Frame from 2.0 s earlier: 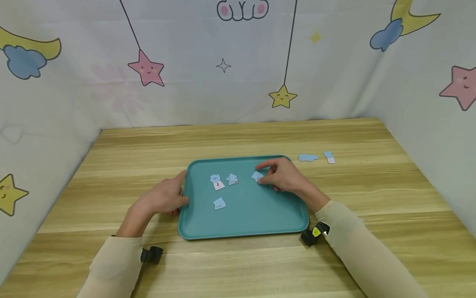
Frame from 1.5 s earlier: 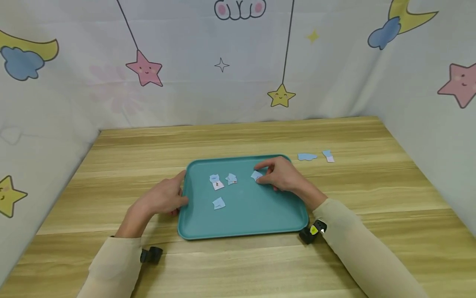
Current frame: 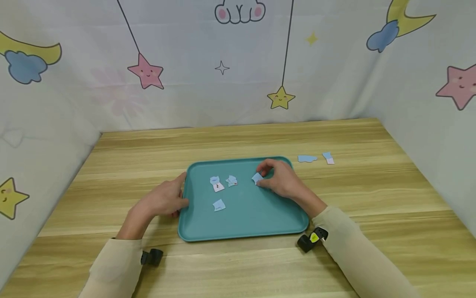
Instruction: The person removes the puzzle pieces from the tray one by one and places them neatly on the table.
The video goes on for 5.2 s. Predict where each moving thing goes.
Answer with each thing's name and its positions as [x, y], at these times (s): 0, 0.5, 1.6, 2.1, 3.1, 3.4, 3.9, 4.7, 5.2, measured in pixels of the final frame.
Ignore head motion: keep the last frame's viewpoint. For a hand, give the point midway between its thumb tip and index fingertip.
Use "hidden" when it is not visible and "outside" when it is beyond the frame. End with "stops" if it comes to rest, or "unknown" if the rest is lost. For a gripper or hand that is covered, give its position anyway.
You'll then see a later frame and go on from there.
small light blue puzzle piece: [257, 178] [257, 179] [257, 179] [261, 171] [273, 164] [277, 161] [283, 158] [298, 154] [312, 156]
right hand: [253, 177] [253, 177] [254, 178] [259, 170] [271, 163] [275, 161] [282, 158] [296, 155] [308, 156]

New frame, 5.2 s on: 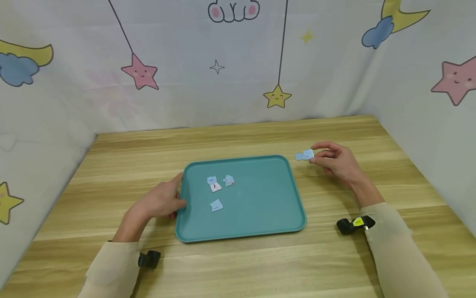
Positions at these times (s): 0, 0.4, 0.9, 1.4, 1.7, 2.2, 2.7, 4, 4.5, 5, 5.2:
small light blue puzzle piece: [309, 154] [314, 154] [320, 154] [325, 154] [329, 153] [333, 152] [339, 151] [340, 154] stops
right hand: [305, 155] [311, 154] [316, 155] [321, 154] [325, 153] [329, 151] [335, 150] [334, 153] [337, 150] [328, 143] [321, 142]

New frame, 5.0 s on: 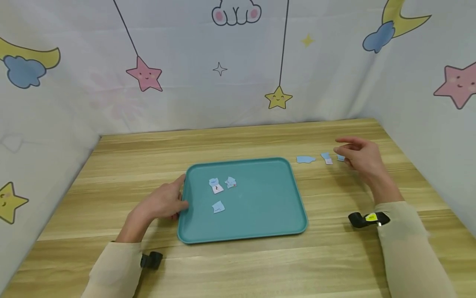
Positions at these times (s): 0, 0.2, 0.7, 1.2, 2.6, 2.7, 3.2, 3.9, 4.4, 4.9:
right hand: [329, 145] [323, 144] [298, 150] [279, 160] [243, 192] [242, 193] [230, 200] [219, 204] stops

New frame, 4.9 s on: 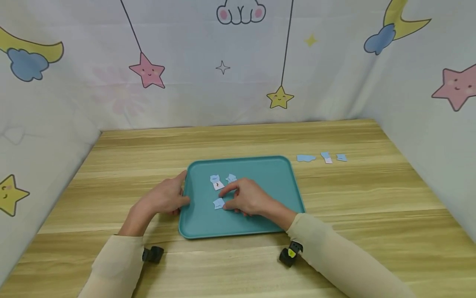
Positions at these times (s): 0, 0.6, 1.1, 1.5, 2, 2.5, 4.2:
small light blue puzzle piece: [219, 204] [220, 203] [222, 199] [225, 196] [232, 192] [243, 184] [276, 168]
right hand: [218, 202] [219, 202] [221, 198] [224, 195] [231, 190] [242, 184] [274, 169]

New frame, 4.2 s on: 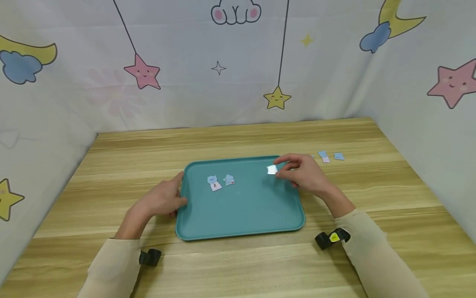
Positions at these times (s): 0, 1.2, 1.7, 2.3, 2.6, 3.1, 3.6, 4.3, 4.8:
small light blue puzzle piece: [272, 170] [286, 165] [291, 164] [299, 164] [302, 165] [304, 167] stops
right hand: [271, 170] [285, 165] [290, 164] [297, 165] [299, 165] [301, 166] stops

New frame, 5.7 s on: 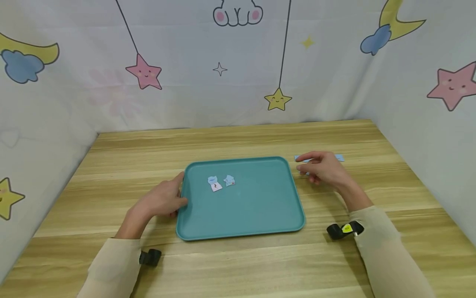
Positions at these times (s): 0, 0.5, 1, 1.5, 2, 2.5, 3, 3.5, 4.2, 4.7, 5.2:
right hand: [291, 165] [283, 168] [269, 173] [259, 180] [248, 181] [244, 184] [240, 182] [235, 181] [231, 178] [229, 177] [227, 178]

